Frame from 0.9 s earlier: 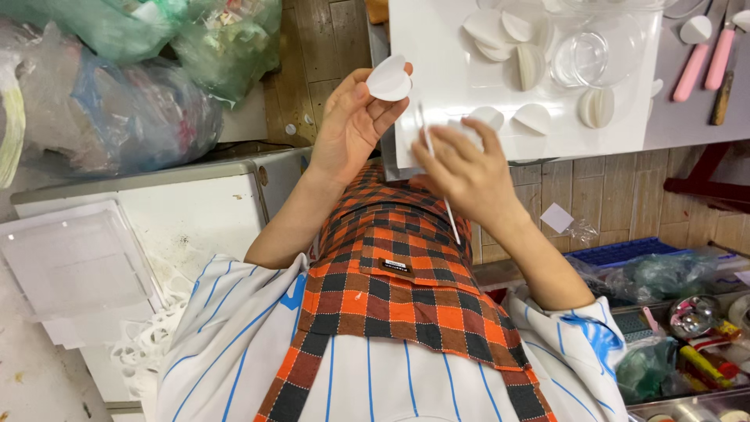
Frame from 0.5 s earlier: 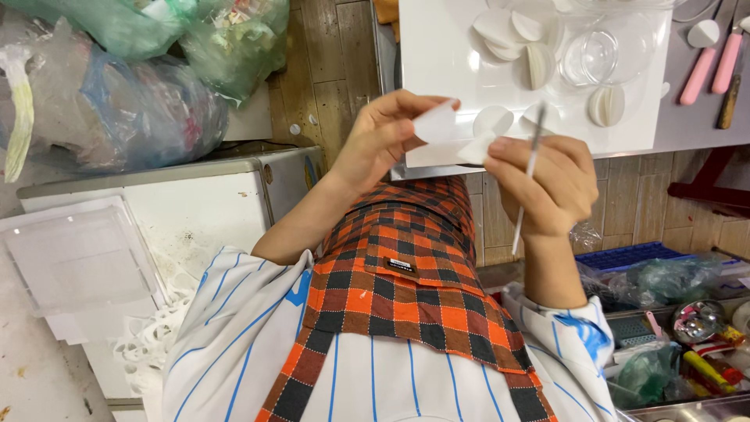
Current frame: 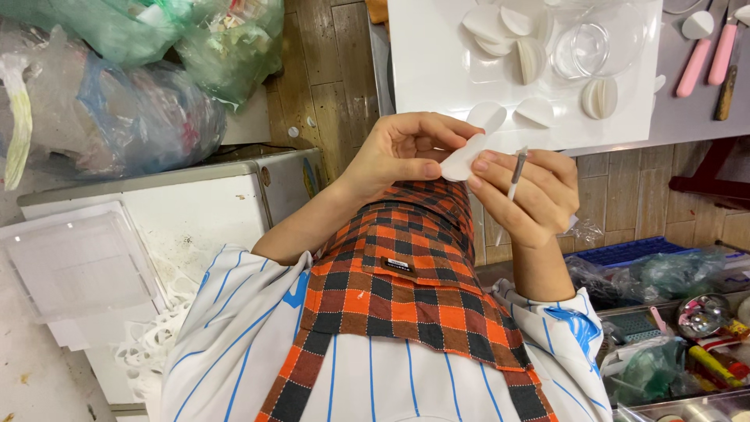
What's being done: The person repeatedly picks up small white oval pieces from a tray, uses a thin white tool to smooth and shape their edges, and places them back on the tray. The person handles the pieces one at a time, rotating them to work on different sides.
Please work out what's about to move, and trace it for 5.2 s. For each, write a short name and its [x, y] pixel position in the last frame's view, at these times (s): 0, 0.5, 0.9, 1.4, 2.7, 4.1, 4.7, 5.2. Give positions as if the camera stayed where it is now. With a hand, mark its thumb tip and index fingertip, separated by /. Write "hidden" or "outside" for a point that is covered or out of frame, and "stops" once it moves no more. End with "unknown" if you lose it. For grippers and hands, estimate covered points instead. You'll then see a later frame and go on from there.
thin white brush: [511, 196] [528, 172] [517, 156] [519, 154] [562, 202] [550, 188] [548, 199] [545, 198]
white folded oval piece: [462, 157] [472, 144] [458, 136] [462, 143] [436, 142] [496, 183] stops
left hand: [439, 169]/[458, 143] [449, 148]/[468, 132] [460, 145]/[457, 136] [459, 138]/[464, 121] [432, 123]/[443, 116] [462, 82]/[469, 71] [482, 19]/[504, 1] [484, 16]/[510, 4]
right hand: [471, 173]/[472, 176] [480, 150]/[485, 155] [461, 161]/[480, 133] [468, 148]/[478, 122] [531, 194]/[517, 165] [504, 181]/[514, 175] stops

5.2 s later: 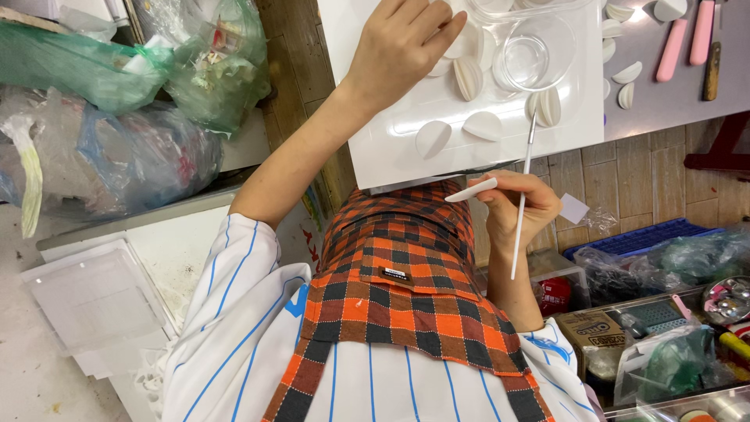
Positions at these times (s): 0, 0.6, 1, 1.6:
thin white brush: [524, 196] [522, 193] [520, 190] [514, 143]
white folded oval piece: [471, 190] [469, 189] [467, 185] [449, 131]
left hand: [439, 30]/[460, 16] [435, 34]/[454, 20] [443, 38]/[439, 38] [433, 130]/[423, 131]
right hand: [480, 188]/[493, 180] [479, 186]/[493, 179] [477, 184]/[492, 177] [460, 129]/[474, 128]

